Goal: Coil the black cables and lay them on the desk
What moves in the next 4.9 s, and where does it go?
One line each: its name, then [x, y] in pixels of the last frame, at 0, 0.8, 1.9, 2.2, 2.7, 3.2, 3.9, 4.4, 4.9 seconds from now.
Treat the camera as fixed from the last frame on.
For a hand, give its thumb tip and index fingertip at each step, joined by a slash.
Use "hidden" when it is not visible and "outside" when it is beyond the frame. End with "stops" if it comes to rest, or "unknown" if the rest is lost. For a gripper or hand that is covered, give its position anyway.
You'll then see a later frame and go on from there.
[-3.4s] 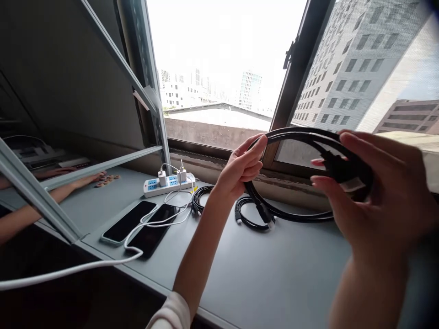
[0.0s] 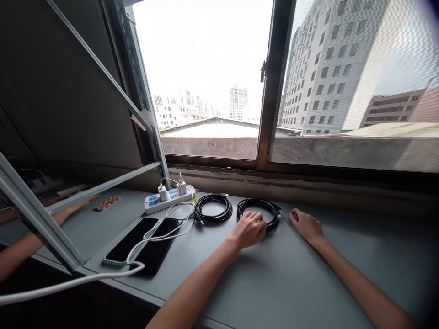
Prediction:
black cable: [213, 207] [213, 207] [213, 207] [213, 207] [214, 207] [213, 187] [235, 169] [247, 160] [254, 176]
left hand: [265, 228]/[265, 228] [230, 205]/[225, 206] [230, 205]/[228, 208] [231, 210]/[228, 210] [230, 206]/[230, 208] [218, 183]/[220, 181] [249, 137]/[252, 143] [218, 135]/[220, 158] [237, 139]/[235, 160]
right hand: [292, 215]/[291, 218] [293, 216]/[292, 219] [293, 214]/[292, 217] [293, 216]/[292, 218] [293, 216]/[293, 219] [297, 206]/[294, 205] [250, 152]/[246, 163] [287, 137]/[288, 147] [283, 144]/[284, 156]

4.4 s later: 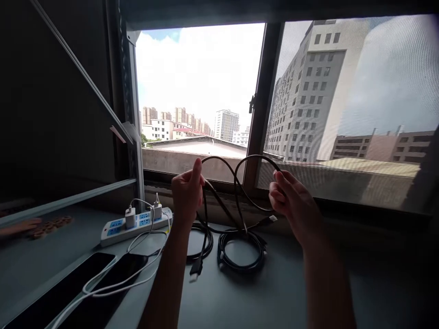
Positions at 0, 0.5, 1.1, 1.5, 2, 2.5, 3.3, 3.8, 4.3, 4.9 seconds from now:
black cable: [232, 194] [237, 215] [225, 222] [217, 218] [225, 224] [237, 216] [245, 220] [229, 200] [235, 191] [245, 210]
left hand: [202, 161]/[202, 187] [222, 169]/[218, 192] [224, 163]/[230, 171] [217, 170]/[237, 167] [218, 166]/[224, 182] [214, 170]/[216, 180] [227, 175]/[217, 194] [225, 173]/[228, 194] [225, 174]/[241, 192] [248, 190]/[279, 202]
right hand: [275, 172]/[276, 182] [272, 182]/[273, 194] [242, 199]/[245, 181] [230, 265]/[212, 246] [189, 256]/[202, 276] [290, 183]/[296, 209] [290, 180]/[280, 201] [254, 190]/[257, 200] [259, 196]/[270, 184] [263, 189]/[262, 179]

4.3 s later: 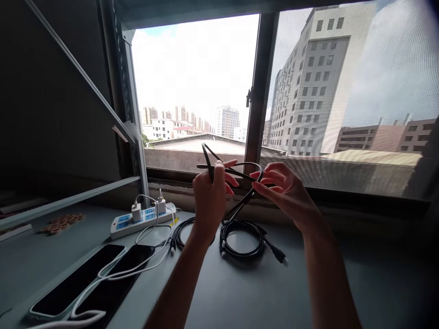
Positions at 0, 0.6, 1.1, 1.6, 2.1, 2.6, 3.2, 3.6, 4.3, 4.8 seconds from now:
black cable: [232, 181] [242, 199] [225, 198] [222, 199] [230, 198] [246, 189] [241, 187] [244, 190] [256, 197] [252, 199]
left hand: [221, 165]/[237, 181] [245, 180]/[275, 191] [226, 172]/[253, 176] [221, 172]/[248, 174] [222, 171]/[247, 173] [200, 169]/[199, 177] [214, 176]/[207, 194] [207, 168]/[192, 195] [192, 164]/[193, 182] [191, 164]/[193, 181]
right hand: [254, 184]/[264, 174] [258, 178]/[258, 169] [248, 184]/[254, 181] [235, 210]/[233, 214] [246, 194]/[237, 190] [320, 163]/[311, 171] [318, 163]/[302, 159] [330, 157]/[318, 154] [395, 162]/[376, 158] [374, 160]/[358, 160]

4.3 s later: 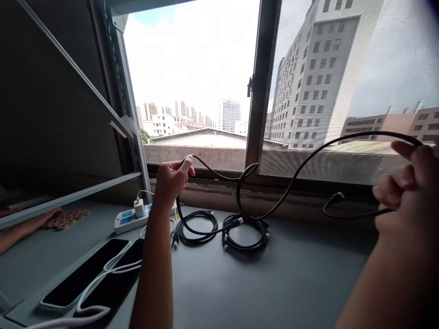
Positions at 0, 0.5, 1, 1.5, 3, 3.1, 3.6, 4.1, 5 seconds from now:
black cable: [257, 190] [253, 192] [253, 187] [242, 181] [273, 125] [270, 132] [263, 184] [261, 203] [264, 191]
left hand: [190, 157]/[192, 177] [189, 157]/[192, 175] [197, 157]/[191, 173] [184, 141]/[184, 180] [75, 146]/[142, 195] [110, 143]/[153, 191] [217, 155]/[200, 180] [248, 176]/[234, 182] [226, 160]/[229, 171]
right hand: [412, 149]/[389, 146] [388, 147]/[369, 147] [383, 143]/[361, 150] [330, 158]/[317, 144] [397, 153]/[407, 126] [380, 161]/[379, 138] [293, 177]/[293, 177] [275, 180]/[272, 179] [288, 170]/[306, 181]

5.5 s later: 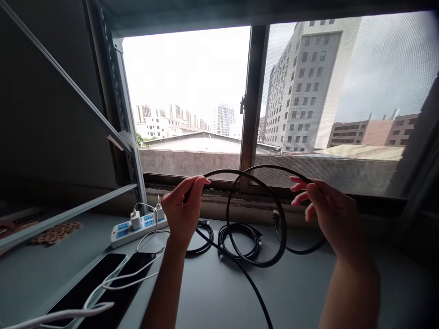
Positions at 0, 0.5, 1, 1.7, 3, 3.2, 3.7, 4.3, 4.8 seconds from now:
black cable: [255, 212] [251, 219] [263, 209] [290, 182] [255, 222] [250, 245] [269, 195] [253, 223] [287, 207]
left hand: [201, 179]/[208, 183] [221, 185]/[219, 187] [245, 200]/[236, 212] [263, 208]/[276, 224] [236, 199]/[245, 184] [241, 208]/[252, 193] [242, 190]/[238, 208] [236, 190]/[231, 203] [281, 219]/[295, 251]
right hand: [307, 185]/[294, 190] [285, 191]/[270, 187] [289, 179]/[282, 180] [317, 175]/[319, 179] [252, 210]/[251, 200] [240, 230]/[237, 220] [297, 184]/[301, 175] [250, 211]/[267, 225] [308, 229]/[336, 288]

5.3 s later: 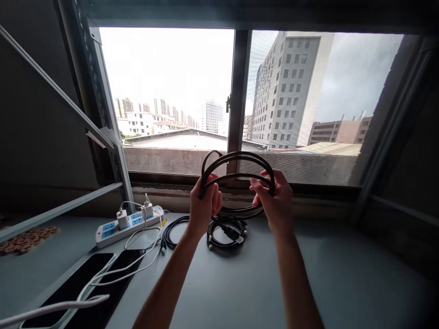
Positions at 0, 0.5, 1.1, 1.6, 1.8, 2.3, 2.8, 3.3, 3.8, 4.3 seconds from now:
black cable: [237, 186] [224, 196] [214, 196] [219, 193] [223, 185] [222, 201] [231, 190] [229, 191] [228, 213] [227, 225]
left hand: [215, 177]/[220, 180] [216, 192]/[216, 187] [181, 181]/[185, 179] [189, 173]/[197, 187] [201, 166]/[203, 183] [217, 183]/[210, 194] [225, 195]/[222, 202] [224, 192]/[219, 200] [218, 211]/[214, 195] [237, 228]/[231, 217]
right hand: [252, 179]/[261, 176] [237, 187]/[234, 187] [223, 200]/[235, 209] [211, 213]/[228, 223] [232, 189]/[237, 175] [236, 188]/[231, 177] [250, 179]/[245, 169] [245, 183]/[242, 175] [237, 211]/[238, 208] [237, 219]/[239, 217]

